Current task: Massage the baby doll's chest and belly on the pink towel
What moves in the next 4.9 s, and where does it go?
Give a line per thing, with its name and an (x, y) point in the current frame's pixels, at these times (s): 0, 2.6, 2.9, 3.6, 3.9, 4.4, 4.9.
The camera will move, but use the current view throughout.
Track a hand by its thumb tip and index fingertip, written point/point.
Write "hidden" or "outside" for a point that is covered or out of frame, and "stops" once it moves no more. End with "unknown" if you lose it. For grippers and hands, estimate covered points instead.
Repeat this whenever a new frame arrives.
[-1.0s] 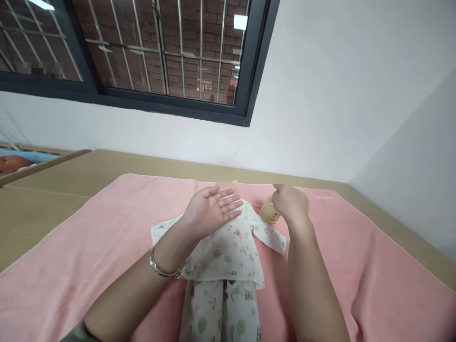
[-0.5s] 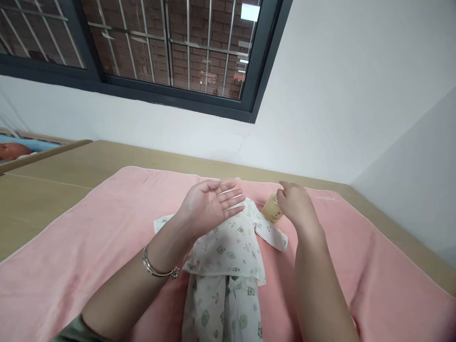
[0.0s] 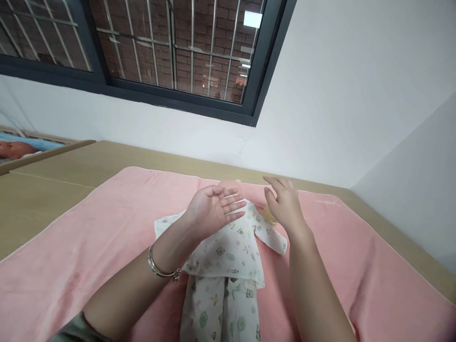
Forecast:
right hand: (268, 187)/(263, 178) (254, 203)/(250, 190) (205, 269)/(219, 215) (232, 231)/(236, 197) (214, 266)/(212, 219) (268, 197)/(256, 186) (232, 219)/(230, 192)

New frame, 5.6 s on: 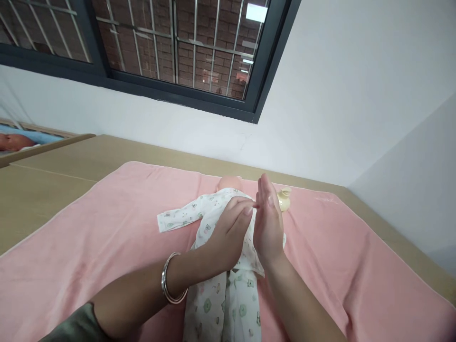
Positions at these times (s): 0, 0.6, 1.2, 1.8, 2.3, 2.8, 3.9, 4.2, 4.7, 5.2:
baby doll in patterned pajamas: (218, 251) (218, 251) (218, 251) (218, 251) (223, 246) (221, 247) (221, 249) (227, 250) (226, 250) (224, 251)
left hand: (248, 203)/(261, 210) (251, 204)/(263, 202) (263, 244)/(265, 197) (166, 169)/(168, 140) (221, 193)/(225, 188) (219, 195)/(223, 192) (223, 202)/(223, 193) (227, 212)/(228, 198) (225, 207)/(224, 197) (222, 202)/(221, 200)
right hand: (268, 193)/(264, 173) (262, 196)/(262, 175) (276, 235)/(279, 187) (240, 300)/(225, 231) (229, 206)/(223, 197) (226, 209)/(225, 197) (228, 209)/(229, 198) (234, 201)/(236, 192) (236, 205)/(234, 204) (232, 210)/(232, 202)

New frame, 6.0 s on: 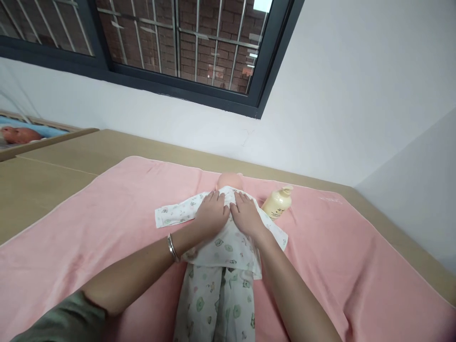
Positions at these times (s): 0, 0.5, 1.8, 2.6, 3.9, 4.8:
right hand: (232, 203)/(234, 192) (235, 198)/(231, 197) (230, 207)/(233, 205) (233, 203)/(235, 205) (233, 203)/(235, 193) (231, 200)/(232, 192)

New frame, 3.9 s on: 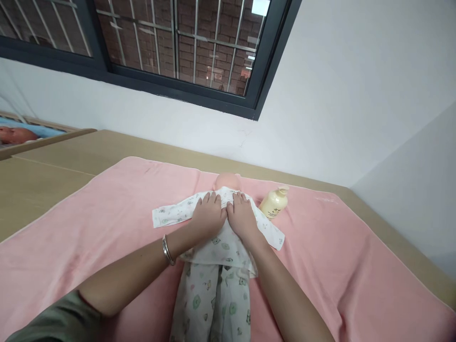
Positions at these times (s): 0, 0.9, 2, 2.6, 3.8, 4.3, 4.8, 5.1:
baby doll in patterned pajamas: (221, 247) (219, 247) (215, 247) (216, 247) (218, 247) (218, 247) (219, 246) (233, 251)
left hand: (221, 206)/(220, 196) (220, 205)/(220, 194) (220, 201)/(220, 193) (220, 202)/(219, 194) (218, 202)/(219, 193) (219, 202)/(220, 194) (222, 203)/(223, 194) (242, 192)/(247, 190)
right hand: (231, 203)/(233, 194) (229, 201)/(230, 192) (225, 209)/(228, 198) (228, 206)/(229, 204) (229, 202)/(228, 192) (229, 203)/(228, 193) (232, 204)/(229, 198) (258, 194)/(252, 179)

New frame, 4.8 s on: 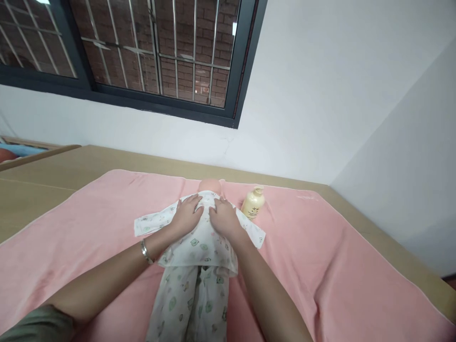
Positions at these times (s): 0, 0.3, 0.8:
left hand: (202, 206)/(204, 198) (216, 192)/(223, 191) (238, 175)/(253, 180)
right hand: (211, 206)/(209, 201) (229, 193)/(225, 180) (256, 193)/(253, 180)

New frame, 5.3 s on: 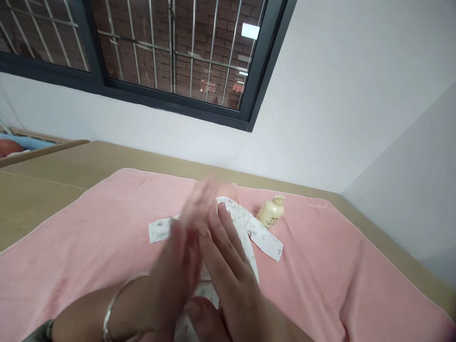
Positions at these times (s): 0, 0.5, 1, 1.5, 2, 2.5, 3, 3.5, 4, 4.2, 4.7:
baby doll in patterned pajamas: (229, 249) (217, 258) (217, 257) (218, 257) (220, 257) (220, 254) (219, 256) (223, 258) stops
right hand: (188, 295)/(213, 220) (217, 219)/(211, 207) (217, 218)/(213, 206) (221, 218)/(214, 208) (227, 209)/(234, 206) (229, 209)/(231, 208) (229, 215)/(229, 205) (228, 211)/(233, 201) (228, 211)/(230, 201) (228, 212)/(232, 203) (232, 209)/(237, 202)

